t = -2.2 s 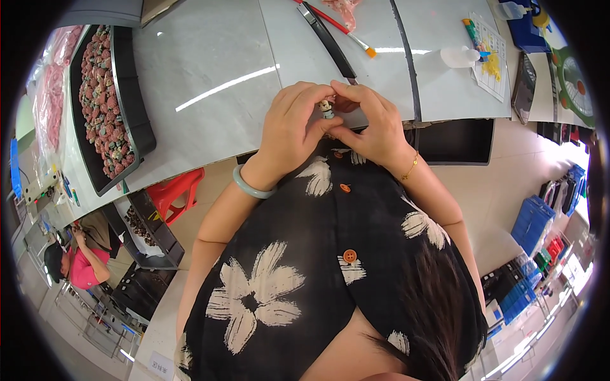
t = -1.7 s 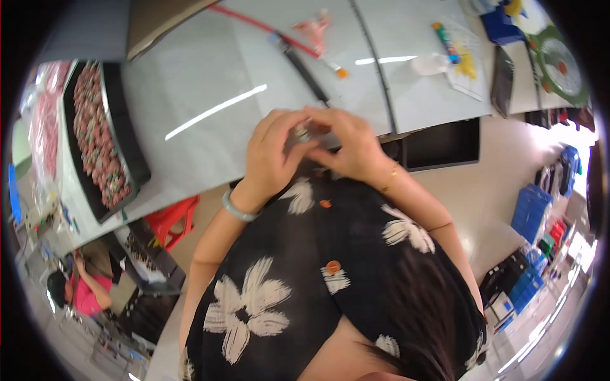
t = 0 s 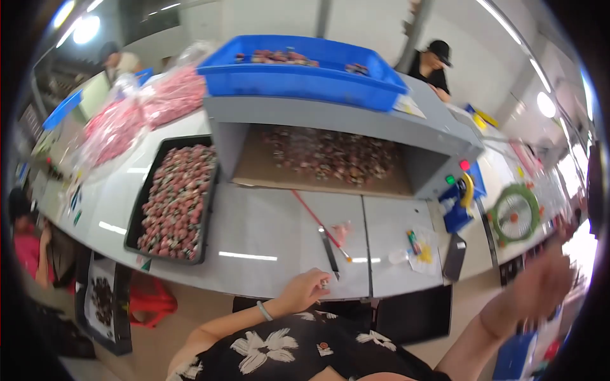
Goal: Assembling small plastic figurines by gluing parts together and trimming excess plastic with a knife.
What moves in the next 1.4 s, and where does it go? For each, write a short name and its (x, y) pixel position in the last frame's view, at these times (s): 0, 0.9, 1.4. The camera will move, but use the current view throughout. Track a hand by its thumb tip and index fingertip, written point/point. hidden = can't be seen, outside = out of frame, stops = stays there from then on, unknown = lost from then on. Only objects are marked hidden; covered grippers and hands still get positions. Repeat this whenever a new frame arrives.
small pink-haired figurine: (324, 284) (325, 288) (362, 285)
left hand: (327, 290)/(328, 276) (329, 295)/(330, 282) (363, 294)/(368, 282)
right hand: (571, 238)/(577, 223) (486, 316)/(490, 308) outside

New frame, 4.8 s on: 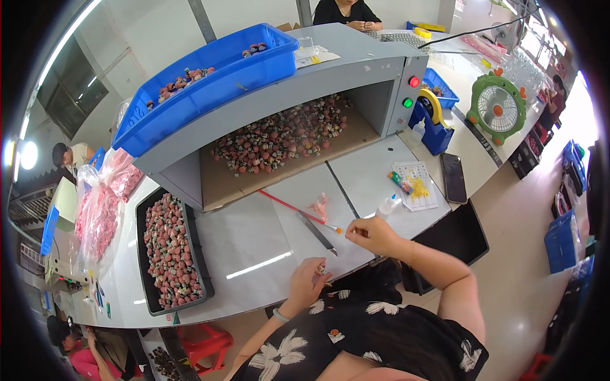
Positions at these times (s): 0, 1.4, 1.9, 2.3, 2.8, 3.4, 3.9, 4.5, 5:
small pink-haired figurine: (322, 269) (311, 263) (307, 258) (307, 270) (306, 268) (306, 267) (308, 266) (266, 259) (287, 261)
left hand: (329, 274)/(324, 260) (315, 263)/(310, 249) (314, 262)/(309, 249) (315, 270)/(308, 259) (315, 269)/(307, 258) (315, 268)/(308, 257) (317, 267)/(310, 256) (258, 265)/(271, 250) (297, 268)/(290, 246)
right hand: (348, 239)/(349, 237) (306, 275)/(304, 248) (303, 277)/(304, 247) (305, 288)/(302, 256) (305, 287)/(301, 255) (305, 286)/(301, 256) (307, 286)/(304, 253) (301, 273)/(297, 251) (302, 273)/(298, 256)

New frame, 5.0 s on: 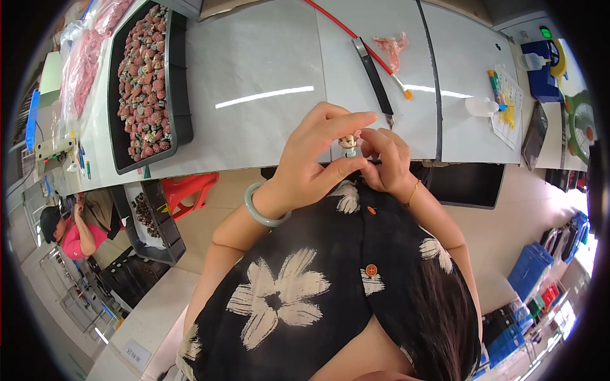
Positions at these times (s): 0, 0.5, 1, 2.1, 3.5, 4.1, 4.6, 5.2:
small pink-haired figurine: (349, 144) (356, 150) (351, 136) (346, 131) (346, 134) (348, 133) (340, 132) (340, 136)
glue bottle with blue nozzle: (481, 107) (481, 107) (481, 107) (396, 132) (392, 134) (395, 135) (472, 113) (473, 111)
left hand: (366, 167)/(366, 113) (376, 182)/(373, 126) (369, 154)/(360, 124) (358, 146)/(351, 123) (356, 149)/(352, 125) (357, 149)/(353, 125) (356, 145)/(346, 125) (359, 148)/(346, 128)
right hand: (352, 161)/(358, 130) (353, 161)/(358, 135) (465, 136)/(495, 138) (407, 135)/(395, 115) (409, 139)/(391, 120) (411, 141)/(395, 120) (456, 108)/(466, 102) (458, 105)/(467, 100)

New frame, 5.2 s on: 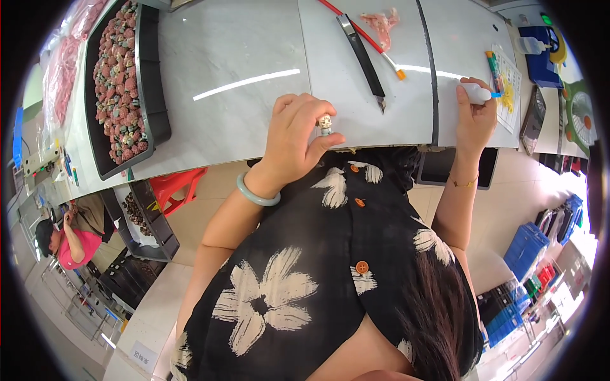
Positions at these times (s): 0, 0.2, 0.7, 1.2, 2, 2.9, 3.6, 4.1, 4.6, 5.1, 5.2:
small pink-haired figurine: (325, 124) (321, 126) (322, 120) (327, 117) (326, 115) (327, 114) (327, 114) (326, 112) (325, 117) (326, 115) (318, 110)
glue bottle with blue nozzle: (476, 93) (476, 94) (476, 93) (475, 92) (389, 109) (379, 109) (378, 112) (384, 111) (475, 94) (478, 94) (481, 94)
left hand: (347, 137)/(332, 114) (344, 141)/(328, 116) (343, 139)/(330, 106) (346, 136)/(333, 101) (339, 133)/(329, 100) (341, 128)/(330, 101) (340, 128)/(330, 102) (339, 127)/(330, 101) (340, 131)/(331, 109) (340, 128)/(331, 105) (339, 129)/(331, 104)
right hand: (461, 86)/(470, 81) (460, 86)/(468, 81) (459, 85)/(467, 79) (460, 83)/(467, 78) (394, 114)/(386, 93) (399, 116)/(378, 93) (394, 113)/(377, 96) (401, 115)/(385, 94) (460, 87)/(470, 80) (460, 84)/(475, 76) (462, 83)/(477, 75)

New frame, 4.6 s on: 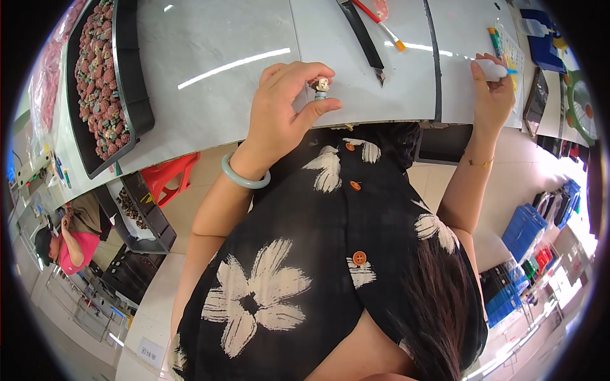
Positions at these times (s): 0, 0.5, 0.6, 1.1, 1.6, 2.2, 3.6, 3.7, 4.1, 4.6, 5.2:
small pink-haired figurine: (321, 88) (323, 84) (313, 77) (316, 78) (334, 116) (333, 128) (330, 117) (331, 122) (142, 80) hidden hidden
glue bottle with blue nozzle: (489, 70) (489, 71) (491, 71) (492, 74) (491, 71) (491, 71) (491, 71) (492, 72) (497, 77) (501, 82) (500, 87)
left hand: (340, 104)/(329, 78) (340, 100)/(329, 73) (341, 100)/(329, 70) (242, 86)/(337, 69) (365, 145)/(346, 96) (364, 165)/(347, 111) (347, 157)/(318, 95) (340, 159)/(313, 102) (173, 91)/(136, 51) unknown
right hand: (473, 61)/(483, 54) (473, 58)/(488, 51) (476, 57)/(490, 51) (482, 58)/(495, 52) (477, 58)/(491, 51) stops

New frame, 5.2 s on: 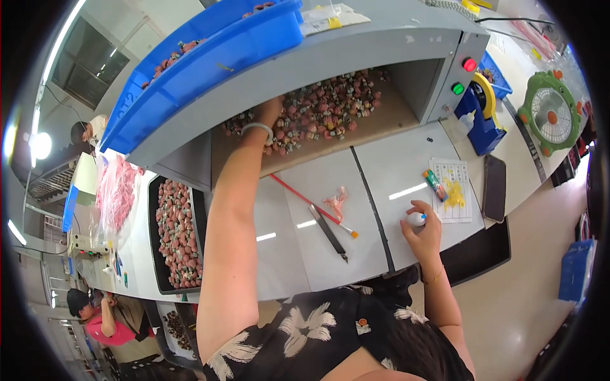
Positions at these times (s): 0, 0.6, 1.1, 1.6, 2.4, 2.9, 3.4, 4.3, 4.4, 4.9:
small pink-haired figurine: hidden (303, 267) (322, 288) (314, 287) (304, 295) (299, 297) (296, 277) stops
glue bottle with blue nozzle: (416, 219) (410, 216) (410, 216) (410, 216) (410, 216) (401, 223) (347, 255) (382, 213) stops
black utility knife: (329, 232) (329, 232) (329, 232) (329, 232) (329, 232) (329, 232) (329, 232) (323, 229) (320, 229) (356, 251)
left hand: (280, 92)/(276, 84) (304, 274)/(307, 258) (325, 294)/(323, 281) (318, 295)/(313, 278) (308, 303)/(304, 289) (307, 303)/(302, 286) (303, 283)/(299, 271) (303, 282)/(297, 271) stops
right hand: (404, 223)/(415, 204) (379, 263)/(381, 258) (328, 287)/(329, 283) (421, 232)/(423, 231) (404, 240)/(414, 227) (367, 246)/(373, 234) (324, 270)/(321, 262) (312, 256)/(320, 249) (311, 257)/(318, 250) (307, 270)/(306, 266)

